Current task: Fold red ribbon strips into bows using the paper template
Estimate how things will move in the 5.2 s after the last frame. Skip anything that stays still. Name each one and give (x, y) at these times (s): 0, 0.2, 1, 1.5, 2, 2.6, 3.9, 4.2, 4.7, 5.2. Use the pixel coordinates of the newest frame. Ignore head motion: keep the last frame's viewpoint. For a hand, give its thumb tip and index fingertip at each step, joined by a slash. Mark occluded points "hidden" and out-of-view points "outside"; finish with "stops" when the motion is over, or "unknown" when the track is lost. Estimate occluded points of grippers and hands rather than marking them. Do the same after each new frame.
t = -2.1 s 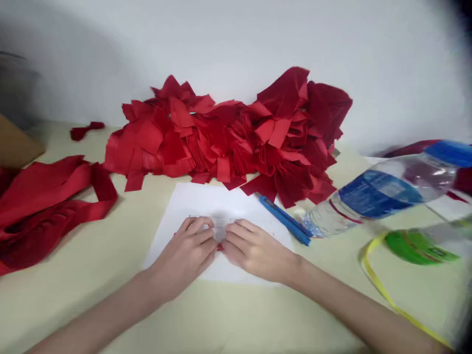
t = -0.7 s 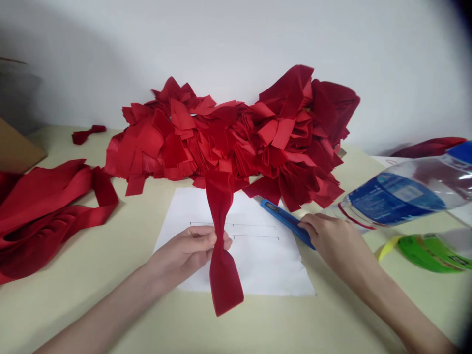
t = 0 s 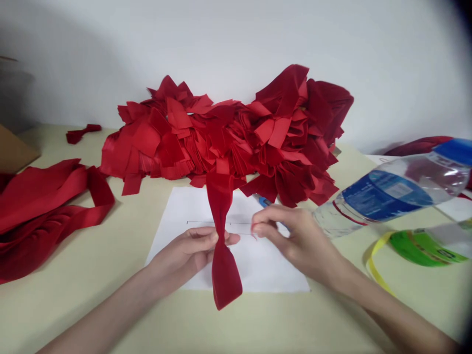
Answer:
left hand: (220, 233)/(230, 239) (222, 237)/(235, 243) (223, 233)/(226, 242) (220, 230)/(214, 248) (221, 233)/(215, 252) (223, 242)/(230, 249) (223, 238)/(215, 260) (222, 240)/(217, 258) (223, 245)/(222, 253) (224, 243)/(226, 247)
right hand: (259, 223)/(258, 234) (240, 229)/(236, 241) (233, 234)/(232, 244) (223, 234)/(225, 241) (224, 237)/(230, 242) (232, 240)/(235, 245) (234, 242)/(236, 250) (233, 244)/(233, 252) stops

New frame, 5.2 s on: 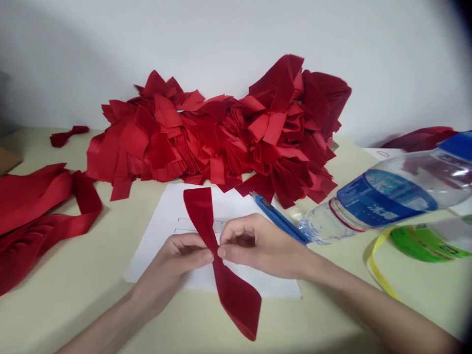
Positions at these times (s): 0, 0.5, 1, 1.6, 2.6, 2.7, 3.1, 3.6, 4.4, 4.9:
red ribbon bow: (217, 255) (215, 255) (216, 257) (215, 258) (212, 243) stops
left hand: (217, 251)/(218, 254) (215, 249)/(221, 254) (216, 252)/(220, 257) (223, 249)/(227, 246) (214, 241)/(215, 245) (213, 239)/(213, 246) (214, 238)/(217, 246) (214, 238)/(221, 236) (211, 237)/(213, 249) (211, 238)/(213, 248)
right hand: (223, 251)/(225, 259) (227, 249)/(226, 258) (218, 248)/(214, 243) (218, 250)/(216, 259) (214, 239)/(217, 244) (214, 237)/(214, 241) (220, 238)/(216, 238) (216, 236)/(223, 238) (222, 231)/(222, 230) (217, 236)/(218, 241)

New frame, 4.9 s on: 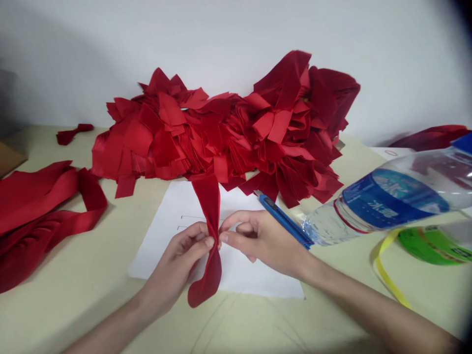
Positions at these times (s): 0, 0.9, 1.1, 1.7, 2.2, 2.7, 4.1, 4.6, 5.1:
red ribbon bow: (215, 243) (214, 237) (214, 237) (213, 240) (213, 243) (219, 245) (219, 242) (219, 244) (220, 252)
left hand: (215, 236)/(218, 247) (214, 235)/(214, 240) (213, 234)/(214, 239) (213, 237)/(213, 246) (214, 238)/(219, 245) (220, 239)/(220, 251) (218, 242)/(219, 248) (222, 252)/(223, 244) (220, 247)/(220, 255)
right hand: (222, 235)/(223, 240) (219, 241)/(217, 242) (226, 247)/(215, 240) (224, 245)/(217, 238) (222, 241)/(220, 247) (228, 228)/(229, 238) (222, 236)/(223, 241) (218, 242)/(225, 243) (229, 243)/(229, 250)

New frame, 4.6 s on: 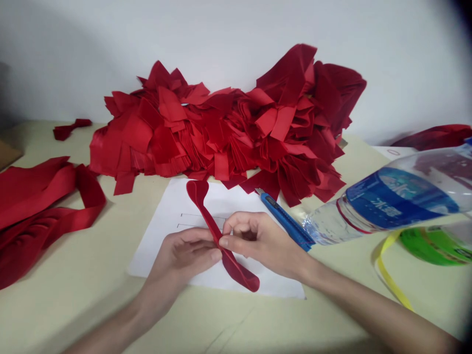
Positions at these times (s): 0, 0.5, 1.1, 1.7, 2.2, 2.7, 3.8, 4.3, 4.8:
left hand: (223, 251)/(224, 243) (222, 247)/(221, 254) (220, 243)/(228, 239) (220, 240)/(216, 245) (226, 255)/(224, 246) (221, 245)/(222, 244) (220, 242)/(222, 249) (223, 237)/(224, 230) (222, 240)/(230, 244)
right hand: (219, 241)/(226, 242) (231, 243)/(231, 249) (226, 240)/(226, 237) (223, 241)/(229, 244) (222, 244)/(229, 247) (227, 241)/(228, 245) (233, 240)/(231, 248) (231, 236)/(229, 246) (229, 238)/(229, 243)

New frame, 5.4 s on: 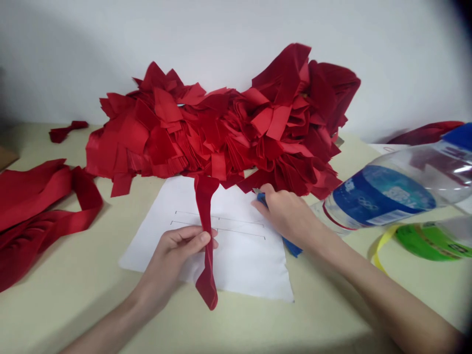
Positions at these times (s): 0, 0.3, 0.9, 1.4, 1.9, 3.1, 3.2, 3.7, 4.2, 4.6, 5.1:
red ribbon bow: (208, 237) (206, 237) (207, 238) (209, 238) (213, 240) (210, 243) (210, 242) (201, 232) (198, 234) (199, 238) (201, 238)
blue utility knife: (279, 224) (276, 225) (258, 210) (253, 213) (253, 213) (253, 213) (259, 214) (250, 229) (245, 233) (247, 224) (247, 211)
left hand: (211, 230)/(217, 245) (208, 228)/(216, 238) (208, 228)/(219, 225) (209, 231)/(222, 229) (213, 236)/(221, 221) (212, 236)/(213, 247) (213, 237)/(214, 248) (202, 224)/(202, 237) (205, 225)/(202, 244) (207, 231)/(202, 247) (205, 230)/(205, 247)
right hand: (257, 202)/(262, 200) (263, 213)/(269, 211) (249, 208)/(253, 201) (218, 238)/(218, 233) (217, 235)/(224, 242) (232, 215)/(230, 217) (243, 209)/(247, 198) (242, 232)/(243, 219) (246, 228)/(244, 235) (247, 221)/(239, 232) (236, 213)/(240, 204)

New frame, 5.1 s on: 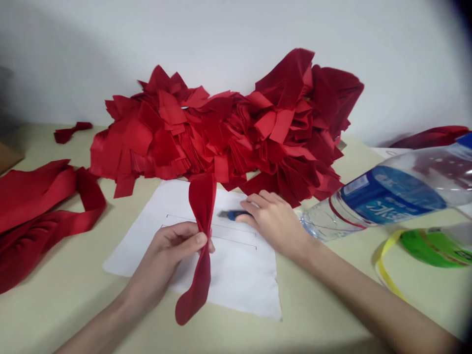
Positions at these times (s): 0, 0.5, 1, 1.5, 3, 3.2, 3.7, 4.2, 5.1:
red ribbon bow: (205, 241) (219, 252) (219, 249) (215, 245) (218, 245) (214, 246) (214, 236) (222, 216) (219, 228)
left hand: (209, 233)/(208, 250) (222, 248)/(223, 251) (220, 247)/(226, 245) (217, 242)/(222, 224) (221, 244)/(228, 234) (220, 244)/(226, 235) (210, 253)/(213, 231) (184, 220)/(186, 213) (184, 234)/(191, 224)
right hand: (239, 216)/(243, 207) (225, 237)/(227, 244) (229, 237)/(231, 249) (223, 238)/(226, 246) (217, 241)/(228, 239) (217, 236)/(224, 243) (239, 212)/(237, 204) (261, 208)/(255, 199) (263, 214)/(260, 213)

